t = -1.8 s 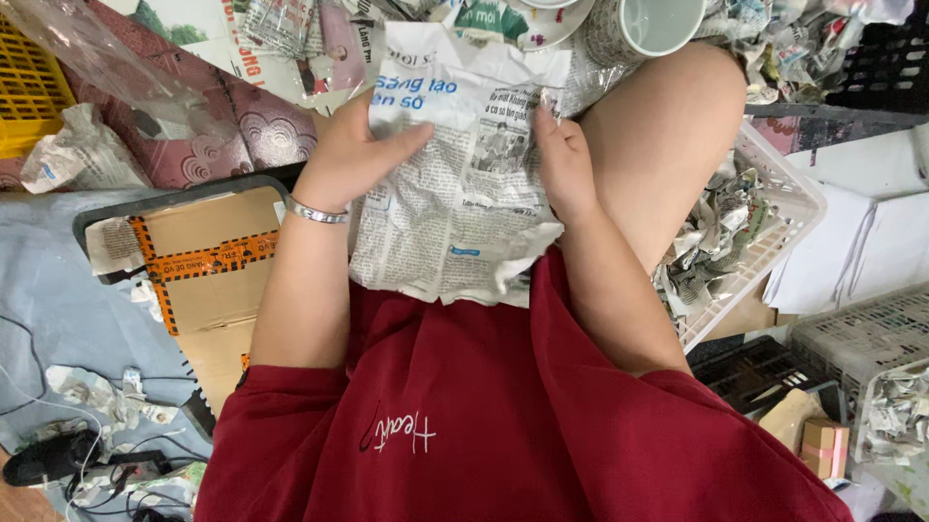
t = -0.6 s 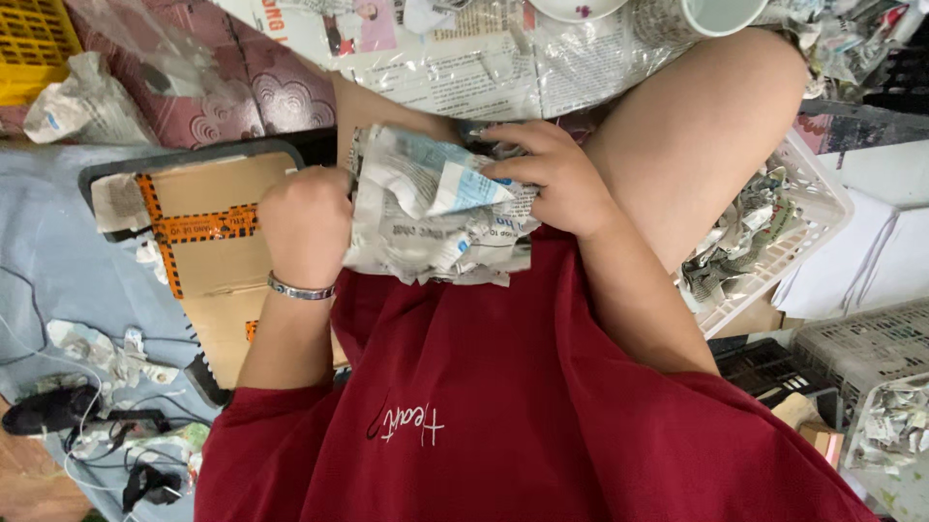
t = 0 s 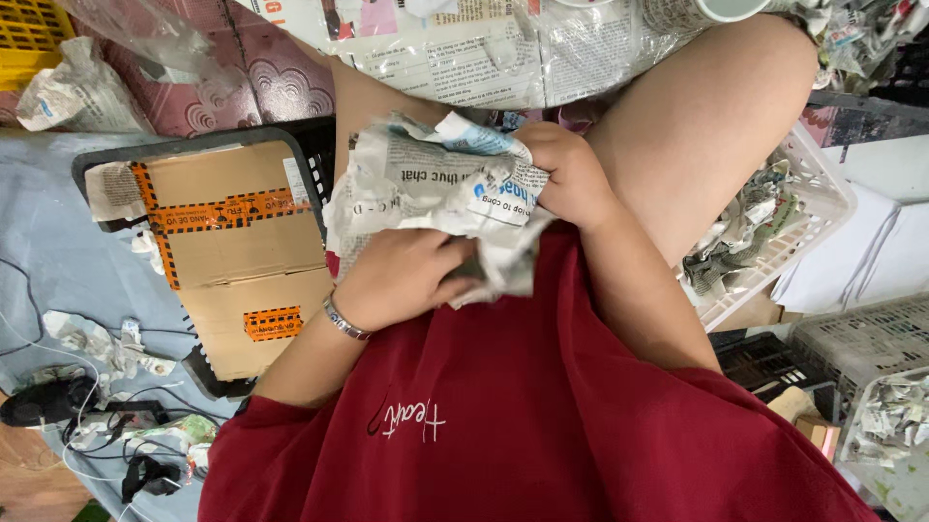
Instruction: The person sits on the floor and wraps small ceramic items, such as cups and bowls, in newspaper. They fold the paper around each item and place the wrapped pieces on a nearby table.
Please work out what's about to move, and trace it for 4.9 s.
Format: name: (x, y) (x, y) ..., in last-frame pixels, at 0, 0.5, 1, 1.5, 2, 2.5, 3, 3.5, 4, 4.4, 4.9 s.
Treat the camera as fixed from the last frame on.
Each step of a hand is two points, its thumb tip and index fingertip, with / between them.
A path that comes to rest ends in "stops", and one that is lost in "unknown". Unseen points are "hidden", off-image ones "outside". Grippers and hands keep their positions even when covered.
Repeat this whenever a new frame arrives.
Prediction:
newspaper sheet with blue headlines, folded into a pad: (440, 196) (435, 208) (424, 210) (431, 224) (450, 225) (448, 128) (469, 157) (457, 169) (456, 177) (462, 167) (466, 134)
left hand: (469, 280)/(465, 252) (441, 239)/(403, 158) (425, 237)/(409, 162) (452, 204)/(445, 149) (459, 223)/(436, 145) (409, 181)/(386, 105) (426, 175)/(427, 136) (376, 137)/(402, 102) (413, 160)/(410, 77) (437, 140)/(431, 56) (452, 164)/(452, 129)
right hand: (506, 178)/(496, 161) (505, 208)/(473, 195) (502, 255)/(454, 259) (487, 286)/(468, 279) (466, 185)/(453, 142) (533, 126)/(550, 59) (522, 169)/(521, 146) (525, 161)/(520, 164) (571, 124)/(552, 78) (499, 184)/(494, 167) (498, 169)/(499, 130)

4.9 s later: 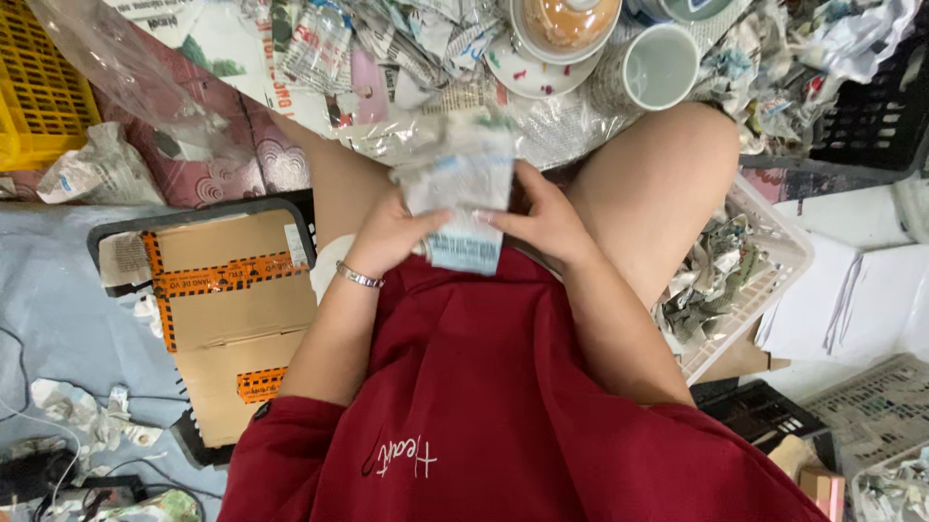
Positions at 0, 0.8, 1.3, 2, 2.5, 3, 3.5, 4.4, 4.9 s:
newspaper sheet with blue headlines, folded into a pad: (459, 188) (446, 179) outside outside outside outside outside outside outside
left hand: (447, 214)/(446, 184) (428, 183)/(406, 144) (401, 23)/(414, 18) (420, 27)/(410, 64) (429, 60)/outside (439, 77)/outside (443, 79)/(431, 0) (469, 74)/outside (446, 60)/outside
right hand: (488, 218)/(487, 185) (472, 174)/(470, 156) (485, 33)/outside (458, 25)/outside (455, 31)/outside (449, 36)/outside (457, 57)/outside (537, 138)/(563, 88) (704, 124)/(702, 119)

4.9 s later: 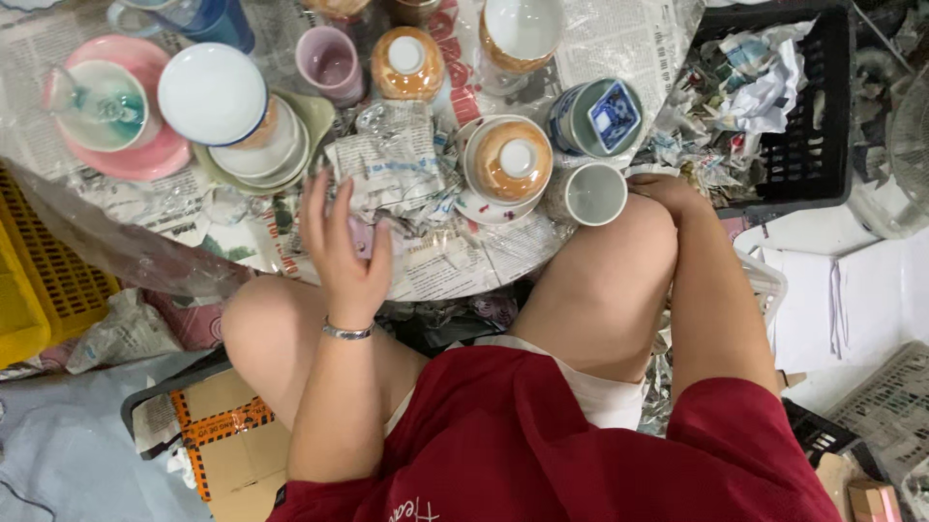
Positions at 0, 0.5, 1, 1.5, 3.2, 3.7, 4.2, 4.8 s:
crumpled newspaper wrapper with blue stripe: hidden hidden hidden hidden outside hidden hidden (429, 308)
left hand: (382, 223)/(348, 180) (386, 207)/(365, 173) (380, 209)/(369, 181) (372, 210)/(366, 186) (389, 232)/(387, 214) (383, 229)/(384, 212) (330, 224)/(343, 190) (418, 312)/(400, 284)
right hand: (622, 193)/(621, 187) (642, 174)/(647, 167) (620, 199)/(623, 188) (669, 218)/(667, 198) outside unknown

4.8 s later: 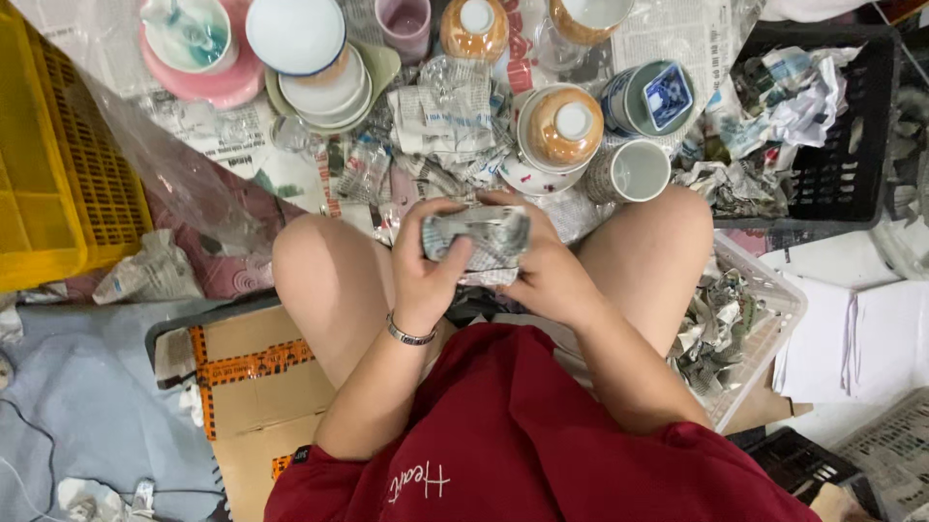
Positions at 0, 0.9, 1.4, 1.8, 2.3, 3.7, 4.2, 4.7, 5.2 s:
crumpled newspaper wrapper with blue stripe: (475, 242) (450, 233) (465, 249) (463, 247) (474, 230) (471, 258) (473, 253) (462, 230) (466, 232)
small pale ceramic cup: hidden hidden hidden hidden hidden hidden hidden (756, 87) (667, 17)
left hand: (463, 246)/(448, 217) (397, 204)/(420, 182) (432, 222)/(442, 210) (416, 204)/(454, 195) (417, 207)/(454, 197) (454, 220)/(454, 209) (460, 215)/(459, 204) (443, 206)/(450, 193) (454, 217)/(458, 199)
right hand: (485, 284)/(474, 244) (486, 248)/(488, 192) (503, 238)/(489, 205) (499, 220)/(490, 204) (545, 196)/(524, 189) (498, 258)/(493, 217) (496, 260)/(486, 219) (768, 114)/(802, 52) (687, 7)/outside

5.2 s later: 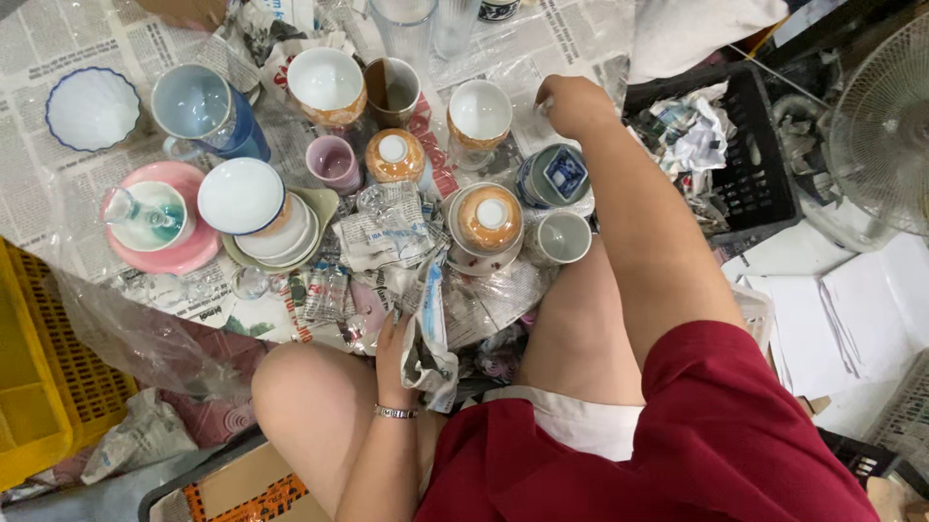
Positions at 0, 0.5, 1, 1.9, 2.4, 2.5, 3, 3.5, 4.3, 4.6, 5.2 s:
crumpled newspaper wrapper with blue stripe: (428, 336) (436, 326) (445, 321) (411, 311) (438, 285) (437, 284) (422, 287) (441, 299) (449, 341) (449, 351) (447, 352)
left hand: (413, 326)/(414, 308) (393, 314)/(377, 303) (412, 327)/(391, 303) (358, 328)/(353, 314) (416, 331)/(400, 303) (418, 332)/(399, 303) (395, 324)/(375, 300) (421, 345)/(408, 317) (418, 352)/(402, 307) (418, 360)/(423, 324) (424, 340)/(405, 317)
right hand: (549, 115)/(544, 102) (554, 183)/(558, 170) (464, 320)/(479, 277) (454, 340)/(452, 334) (482, 324)/(471, 306) (482, 331)/(470, 303) (479, 318)/(470, 316) (483, 318)/(476, 289) (479, 324)/(467, 310) (480, 344)/(465, 319) (470, 327)/(465, 319)

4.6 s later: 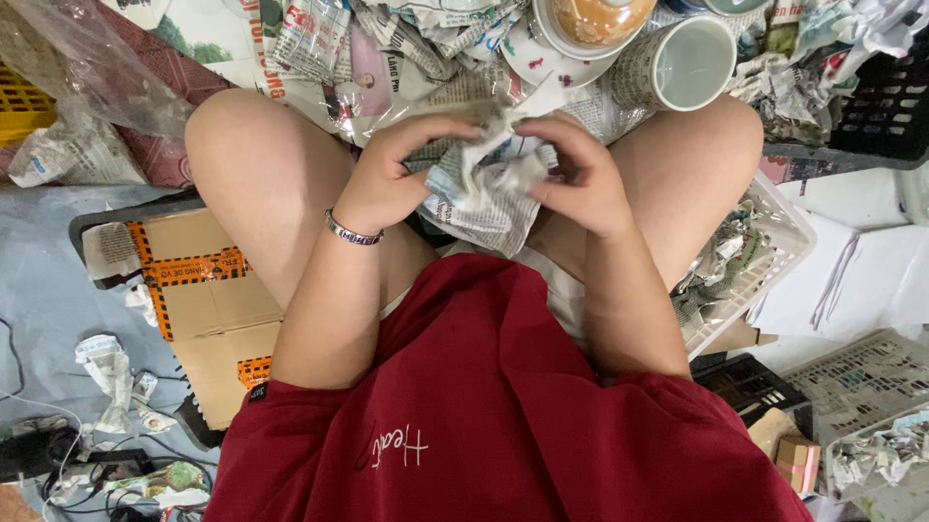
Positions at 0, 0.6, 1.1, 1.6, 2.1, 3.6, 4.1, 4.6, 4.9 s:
crumpled newspaper wrapper with blue stripe: (486, 177) (482, 176) (489, 205) (493, 193) (497, 188) (501, 165) (339, 196) (468, 181) (495, 186)
torn strip of newspaper: hidden hidden hidden (568, 118) (644, 109) hidden hidden hidden hidden
left hand: (444, 172)/(469, 126) (461, 149)/(448, 106) (483, 172)/(493, 147) (485, 173)/(450, 160) (470, 155)/(454, 143) (465, 135)/(460, 124) (418, 128)/(427, 112) (453, 125)/(465, 93) (496, 146)/(517, 110)
right hand: (527, 184)/(522, 143) (520, 158)/(519, 144) (511, 182)/(530, 123) (564, 138)/(561, 119) (677, 111)/(675, 94) (673, 228)/(678, 234) (571, 157)/(561, 140) (510, 230)/(469, 156) (499, 211)/(485, 168)

